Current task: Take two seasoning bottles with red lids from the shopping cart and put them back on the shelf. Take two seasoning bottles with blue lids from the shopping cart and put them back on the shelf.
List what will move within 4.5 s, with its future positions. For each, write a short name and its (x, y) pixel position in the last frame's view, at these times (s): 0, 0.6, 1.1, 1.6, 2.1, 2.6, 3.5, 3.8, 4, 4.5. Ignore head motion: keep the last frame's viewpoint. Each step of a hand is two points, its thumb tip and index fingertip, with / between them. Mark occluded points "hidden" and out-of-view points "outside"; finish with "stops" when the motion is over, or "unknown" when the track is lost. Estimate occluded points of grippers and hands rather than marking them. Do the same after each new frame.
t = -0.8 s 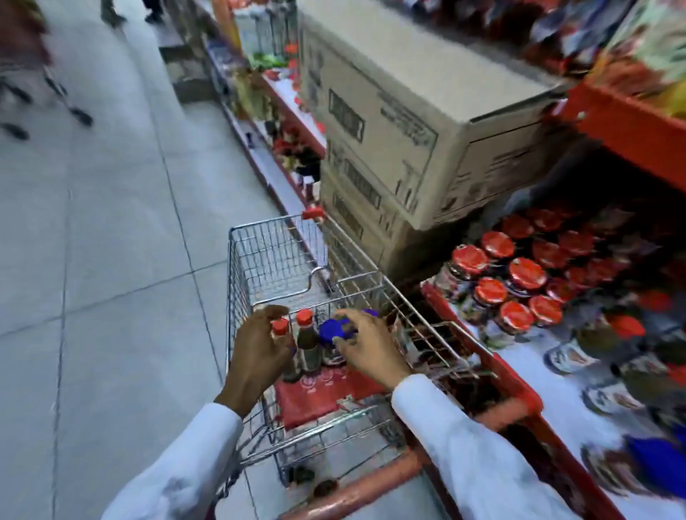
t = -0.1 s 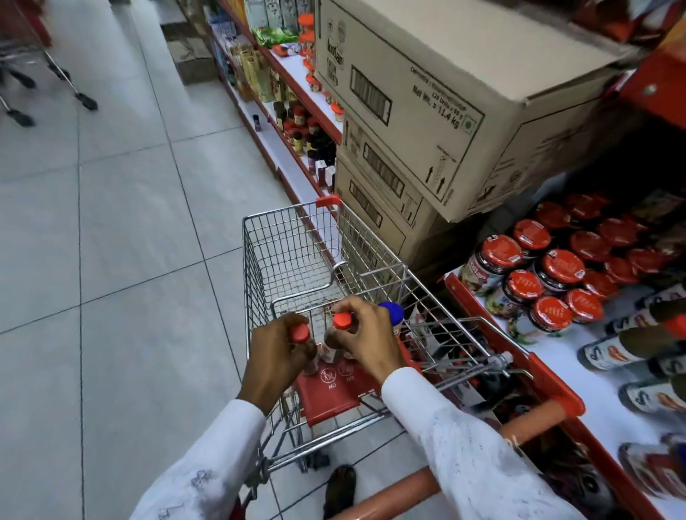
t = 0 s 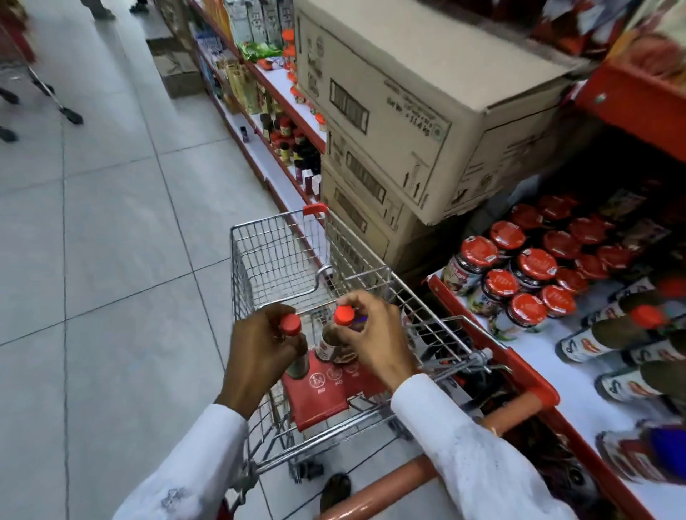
small green sauce bottle with red cap: (294, 345) (581, 327) (599, 361) (591, 357) stops
small brown sauce bottle with red cap: (336, 333) (669, 368) (658, 400) (635, 392) stops
dark seasoning jar with blue lid: (355, 332) (355, 332) (355, 332) (355, 332) (355, 332) (347, 337) (550, 371) outside outside outside
tan seasoning jar with blue lid: (379, 323) (379, 323) (379, 323) (379, 323) (379, 323) (375, 327) (682, 436) outside outside outside
left hand: (301, 342)/(298, 317) (586, 326)/(629, 298) (609, 353)/(647, 342) (618, 358)/(641, 321) (371, 339)/(363, 318) (361, 341)/(338, 325) (561, 408)/(562, 351) outside outside outside
right hand: (333, 331)/(338, 305) (682, 361)/outside outside (670, 401)/outside (439, 346)/(437, 313) (372, 337)/(379, 305) (677, 463)/outside outside outside outside

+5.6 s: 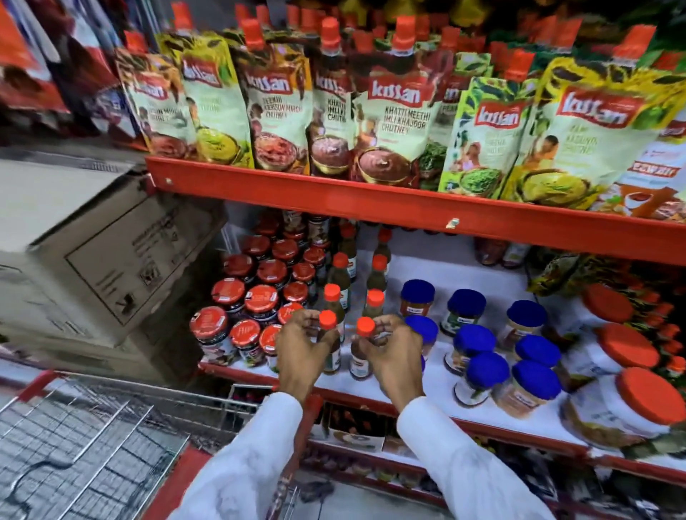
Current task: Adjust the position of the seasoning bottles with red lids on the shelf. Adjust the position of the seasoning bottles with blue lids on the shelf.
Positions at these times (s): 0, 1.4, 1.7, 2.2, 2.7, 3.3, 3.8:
left hand: (340, 331)/(326, 322) (334, 340)/(329, 323) (331, 339)/(328, 322) (329, 346)/(323, 311) (463, 382)/(462, 363) (459, 396)/(476, 365) (474, 388)/(473, 346)
right hand: (359, 341)/(366, 330) (356, 345)/(364, 334) (356, 346)/(363, 334) (363, 357)/(379, 333) (514, 386)/(502, 350) (498, 392)/(492, 365) (539, 399)/(539, 372)

